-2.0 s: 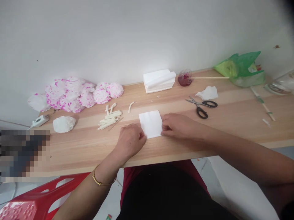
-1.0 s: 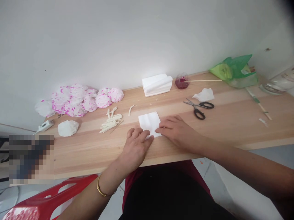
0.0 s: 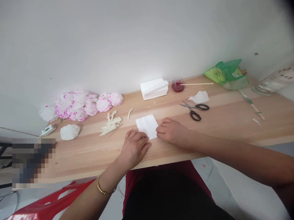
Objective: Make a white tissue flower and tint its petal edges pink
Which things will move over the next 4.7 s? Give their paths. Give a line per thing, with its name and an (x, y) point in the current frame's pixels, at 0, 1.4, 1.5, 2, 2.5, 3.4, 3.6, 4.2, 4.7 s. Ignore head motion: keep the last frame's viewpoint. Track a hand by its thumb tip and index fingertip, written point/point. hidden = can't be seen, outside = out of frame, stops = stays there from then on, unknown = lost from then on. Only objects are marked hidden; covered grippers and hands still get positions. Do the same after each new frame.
white tissue sheet: (147, 126) (153, 134) (154, 134) (153, 133) (154, 134) (154, 133) (153, 134) (153, 132) (150, 129)
left hand: (150, 144)/(150, 140) (144, 123)/(146, 125) (144, 122)/(146, 124) (142, 122)/(144, 124) (143, 125)/(141, 128) (141, 131)/(144, 126) (141, 131)/(143, 126) (142, 120)/(143, 113) (148, 118)/(150, 119)
right hand: (161, 134)/(163, 138) (155, 119)/(156, 123) (156, 119)/(156, 123) (157, 119)/(157, 123) (158, 121)/(158, 125) (159, 114)/(160, 116) (153, 117)/(156, 120) (155, 119)/(157, 122) (152, 117)/(153, 118)

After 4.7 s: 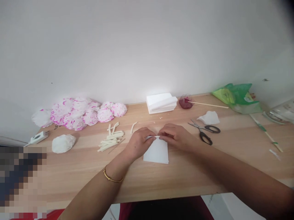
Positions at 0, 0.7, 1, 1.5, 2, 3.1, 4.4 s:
white tissue sheet: (157, 150) (159, 135) (154, 135) (151, 137) stops
left hand: (155, 137)/(157, 139) (150, 133)/(149, 135) (147, 142)/(146, 148) (148, 152)/(148, 149) (145, 151)/(147, 154) (144, 148)/(142, 153) (150, 154)/(155, 153)
right hand: (160, 136)/(160, 137) (169, 129)/(165, 130) (167, 137)/(163, 138) (162, 145)/(161, 147) (162, 146)/(164, 148) (163, 146)/(168, 147) (167, 143)/(163, 144)

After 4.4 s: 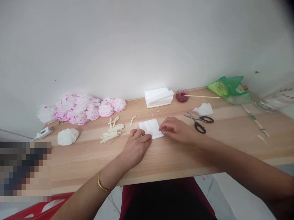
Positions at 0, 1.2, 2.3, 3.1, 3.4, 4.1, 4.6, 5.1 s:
white tissue sheet: (151, 128) (157, 137) (159, 142) (158, 142) (157, 141) (157, 142) (156, 140) (156, 138)
left hand: (149, 142)/(153, 142) (151, 140)/(153, 141) (149, 132)/(150, 134) (148, 133)/(146, 136) (145, 135)/(147, 136) (147, 134)/(147, 137) (153, 132)/(154, 130) (156, 132)/(157, 130)
right hand: (164, 132)/(160, 133) (161, 144)/(158, 139) (160, 129)/(159, 131) (163, 131)/(162, 135) (165, 132)/(162, 137) (158, 131)/(160, 132) (157, 129)/(158, 131) (155, 130)/(155, 132)

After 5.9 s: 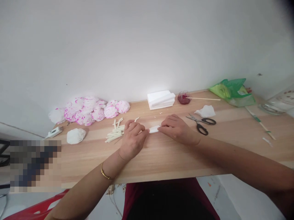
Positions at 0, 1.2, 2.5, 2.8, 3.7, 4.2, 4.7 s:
white tissue sheet: (154, 129) (151, 132) (152, 132) (152, 132) (152, 131) (156, 131) (162, 132)
left hand: (146, 134)/(150, 134) (145, 140)/(145, 142) (144, 138)/(143, 142) (144, 139)/(142, 142) (146, 144)/(149, 144) (157, 140)/(153, 138) (159, 134)/(160, 134)
right hand: (162, 129)/(160, 132) (161, 137)/(164, 136) (161, 138)/(165, 137) (161, 138)/(164, 135) (160, 138)/(162, 141) (162, 137)/(163, 138) (163, 137)/(161, 131)

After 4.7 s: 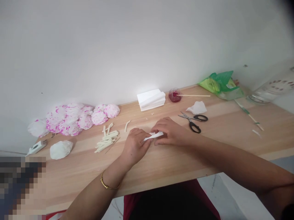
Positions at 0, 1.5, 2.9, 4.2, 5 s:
white tissue sheet: (154, 136) (156, 148) (155, 146) (152, 140) (147, 129)
left hand: (151, 138)/(152, 138) (147, 141)/(147, 140) (142, 146)/(144, 147) (149, 138)/(151, 138) (139, 135)/(141, 136)
right hand: (155, 142)/(153, 135) (158, 136)/(158, 138) (156, 139)/(162, 141) (153, 138)/(152, 137) (156, 130)/(155, 132)

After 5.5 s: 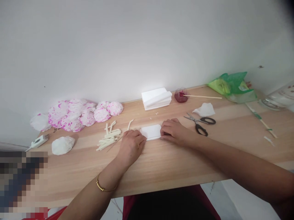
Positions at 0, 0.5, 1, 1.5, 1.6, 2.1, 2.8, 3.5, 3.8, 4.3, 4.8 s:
white tissue sheet: (151, 132) (151, 133) (150, 133) (151, 133) (151, 132) (150, 132) (153, 141) (158, 146) (155, 143) stops
left hand: (145, 140)/(147, 141) (142, 139)/(143, 143) (142, 139)/(141, 143) (142, 140)/(151, 137) (143, 141)/(153, 139) (144, 142)/(150, 139) (152, 154)/(152, 154) (154, 142)/(151, 146) (149, 140)/(151, 142) (145, 139)/(147, 137) (143, 138)/(145, 139)
right hand: (161, 137)/(163, 138) (160, 136)/(164, 137) (160, 135)/(165, 136) (163, 135)/(160, 135) (162, 135)/(160, 136) (163, 135)/(159, 135) (164, 144)/(165, 147) (157, 143)/(152, 142) (156, 136)/(156, 139) (158, 135)/(158, 137) (161, 135)/(159, 138)

